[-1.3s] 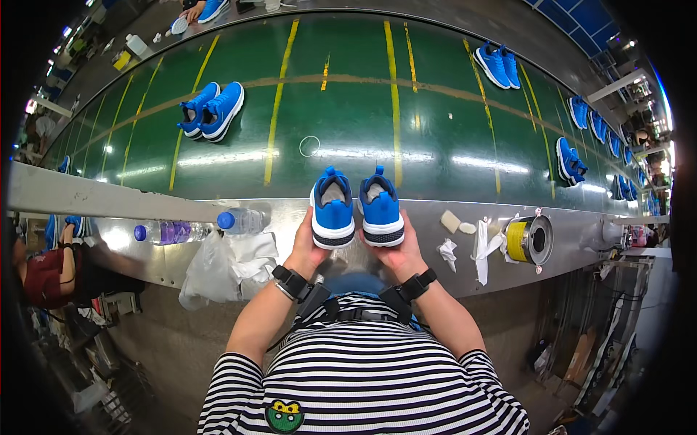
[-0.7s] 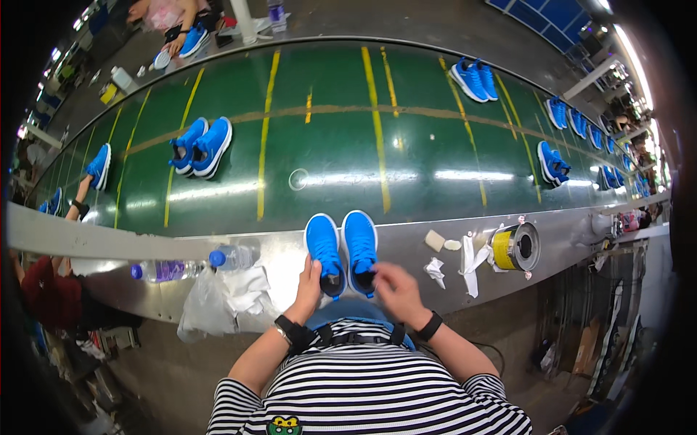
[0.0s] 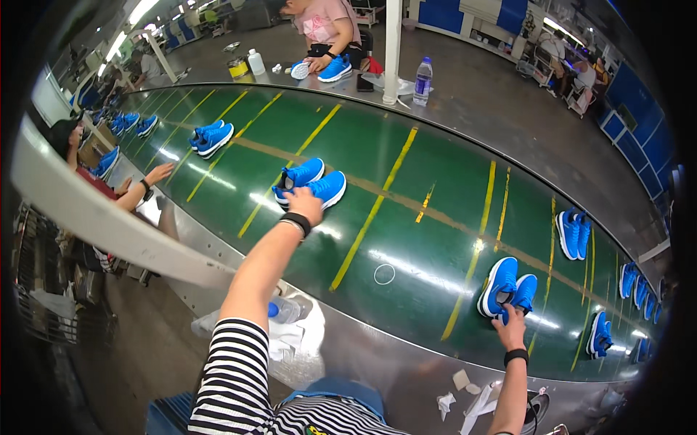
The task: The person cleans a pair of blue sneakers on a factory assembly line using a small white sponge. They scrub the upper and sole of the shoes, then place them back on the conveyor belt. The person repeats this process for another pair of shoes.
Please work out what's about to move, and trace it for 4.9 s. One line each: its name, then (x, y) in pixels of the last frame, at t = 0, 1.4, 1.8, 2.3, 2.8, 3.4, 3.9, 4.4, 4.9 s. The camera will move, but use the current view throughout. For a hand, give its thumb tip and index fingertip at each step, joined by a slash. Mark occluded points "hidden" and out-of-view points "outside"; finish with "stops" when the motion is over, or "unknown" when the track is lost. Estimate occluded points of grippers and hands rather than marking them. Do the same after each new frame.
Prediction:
blue sneaker: (498, 287) (518, 316) stops
blue sneaker: (523, 296) (532, 326) stops
blue sneaker: (301, 177) (329, 342) (334, 352) stops
blue sneaker: (326, 190) (372, 370) (395, 383) (382, 371) (383, 366) (382, 364) (380, 364) (381, 372) (382, 370)
beige rectangular sponge: (461, 380) (461, 380) (459, 377) (397, 361) (397, 352) (393, 359) (391, 347) (438, 375) (438, 375)
small white oval sponge: (473, 388) (473, 388) (473, 388) (473, 388) (473, 388) (473, 388) (473, 388) (449, 379) (421, 366)
left hand: (311, 214)/(312, 205) (336, 399)/(337, 386) (362, 396)/(369, 371) (369, 379)/(369, 346) stops
right hand: (493, 321)/(505, 303) (451, 388)/(456, 384) (448, 376)/(459, 368) (387, 357)/(393, 358) (388, 354)/(393, 355) (388, 358)/(390, 360) (388, 348)/(392, 350) (453, 376)/(460, 369) (420, 370)/(419, 371)

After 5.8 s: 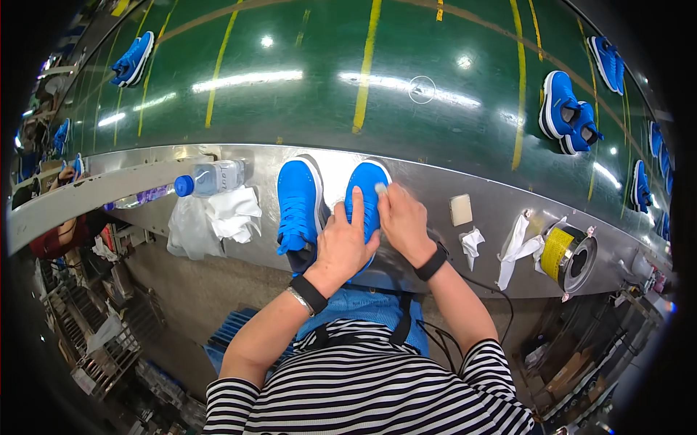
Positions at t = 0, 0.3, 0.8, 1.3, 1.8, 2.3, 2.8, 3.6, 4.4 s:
small white oval sponge: (380, 189) (381, 194) (379, 179) (383, 202) (373, 175) (378, 199) (383, 172) (383, 182) (374, 181)
right hand: (381, 194)/(387, 198) (380, 195)/(387, 200) (379, 189)/(386, 192) (381, 205)/(389, 210) (375, 184)/(384, 192) (377, 198)/(386, 205) (389, 176)/(398, 185) (391, 183)/(399, 185) (375, 191)/(382, 194)

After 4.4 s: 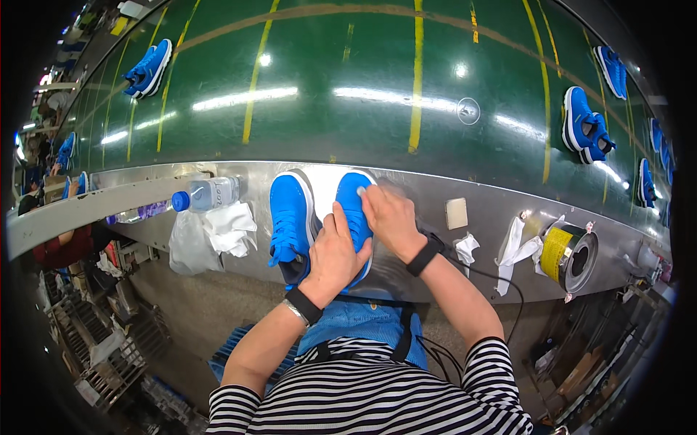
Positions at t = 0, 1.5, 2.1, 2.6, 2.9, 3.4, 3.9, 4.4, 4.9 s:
blue sneaker: (291, 222) (291, 222) (302, 219) (316, 218) (314, 225) (308, 231) (320, 216) (318, 224) (308, 211)
blue sneaker: (354, 220) (359, 226) (363, 216) (375, 231) (381, 235) (388, 238) (362, 217) (374, 222) (382, 218)
small white oval sponge: (362, 191) (490, 207) (496, 216) stops
left hand: (366, 243)/(335, 203) (365, 243)/(367, 205) (300, 249)/(290, 219) (303, 247)/(301, 210) (305, 254)/(292, 213) (285, 251)/(278, 214) (319, 249)/(294, 205) (295, 216)/(305, 204) (281, 195)/(304, 200)
right hand: (364, 201)/(372, 204) (490, 211)/(496, 206) (361, 248)/(387, 215) (376, 262)/(395, 224) (383, 268)/(406, 227) (410, 274)/(416, 233) (362, 256)/(394, 212) (385, 222)/(389, 207) (411, 204)/(393, 207)

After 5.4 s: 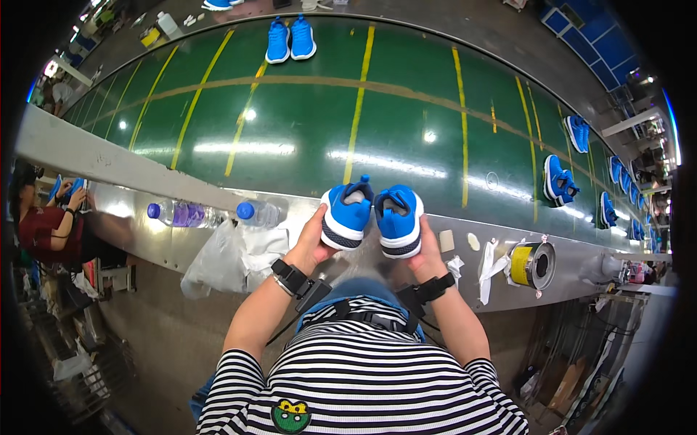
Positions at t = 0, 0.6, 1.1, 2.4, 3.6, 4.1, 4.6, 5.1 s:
blue sneaker: (345, 213) (358, 232) (352, 232) (360, 244) (349, 252) (354, 295) (344, 287) (343, 269)
blue sneaker: (399, 220) (393, 237) stops
small white oval sponge: (474, 241) (474, 241) (474, 241) (474, 241) (473, 240) (385, 301) (364, 296) (360, 273)
left hand: (326, 203)/(347, 207) (344, 236)/(346, 230) (339, 251)/(345, 244) (345, 266)/(350, 261) (346, 282)/(337, 282) (352, 315)/(345, 311) (343, 308)/(333, 305) (347, 295)/(334, 289)
right hand: (424, 213)/(402, 209) (406, 238)/(396, 236) (402, 258)/(398, 246) (363, 262)/(368, 241) (465, 242)/(476, 237) (379, 299)/(379, 290) (355, 291)/(356, 291) (357, 287)/(358, 287)

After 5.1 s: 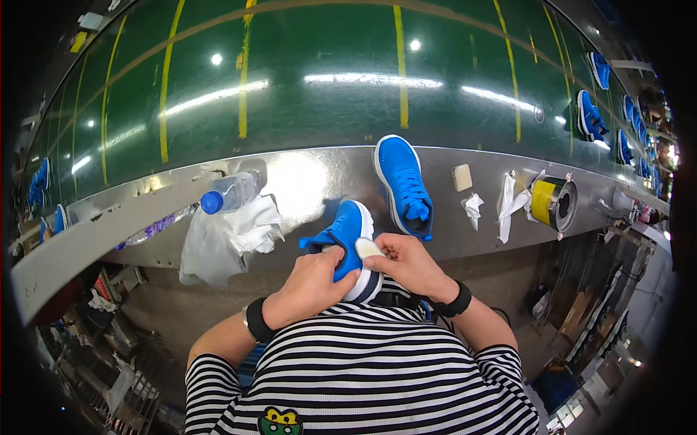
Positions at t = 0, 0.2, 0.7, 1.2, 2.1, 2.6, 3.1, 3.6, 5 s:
blue sneaker: (346, 246) (345, 246) (343, 246) (344, 247) (344, 247) (343, 247) (339, 246) (338, 237) (410, 114)
blue sneaker: (404, 185) (404, 185) (404, 185) (404, 185) (404, 185) (404, 185) (404, 185) (404, 185) (451, 167)
small white oval sponge: (368, 249) (371, 249) (366, 234) (373, 252) (376, 256) (375, 256) (357, 235) (353, 221) (439, 210)
left hand: (356, 273)/(340, 265) (355, 273)/(339, 264) (355, 276)/(343, 267) (353, 278)/(342, 268) (354, 279)/(346, 274) (352, 279)/(345, 273) (353, 279)/(344, 273) (350, 277)/(341, 269) (370, 207)/(371, 196)
right hand: (366, 260)/(367, 256) (363, 259)/(364, 259) (354, 242)/(361, 246) (358, 259)/(363, 263) (360, 263)/(369, 266) (361, 262)/(370, 267) (348, 239)/(353, 244) (368, 228)/(359, 220) (475, 130)/(448, 136)

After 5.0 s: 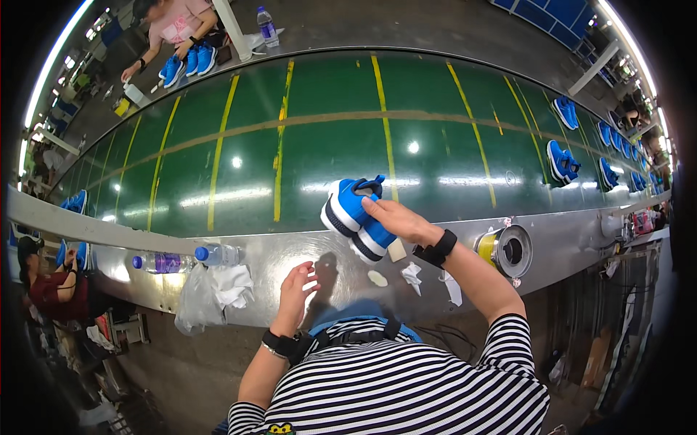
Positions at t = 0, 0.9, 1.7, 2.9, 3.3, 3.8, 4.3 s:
blue sneaker: (350, 206) (397, 183) (429, 158) (450, 160) stops
blue sneaker: (374, 238) (405, 215) (456, 154) (470, 156) stops
left hand: (303, 268)/(312, 264) (331, 280)/(333, 276) (331, 302)/(330, 297) (188, 330)/(189, 323) (131, 255)/(130, 244) (124, 190)/(121, 182) (123, 190)/(122, 184)
right hand: (363, 200)/(360, 213) (424, 163)/(410, 184) (414, 187)/(414, 170) (140, 178)/(140, 165) (176, 188)/(187, 163) (193, 209)/(213, 187) (237, 289)/(258, 264)

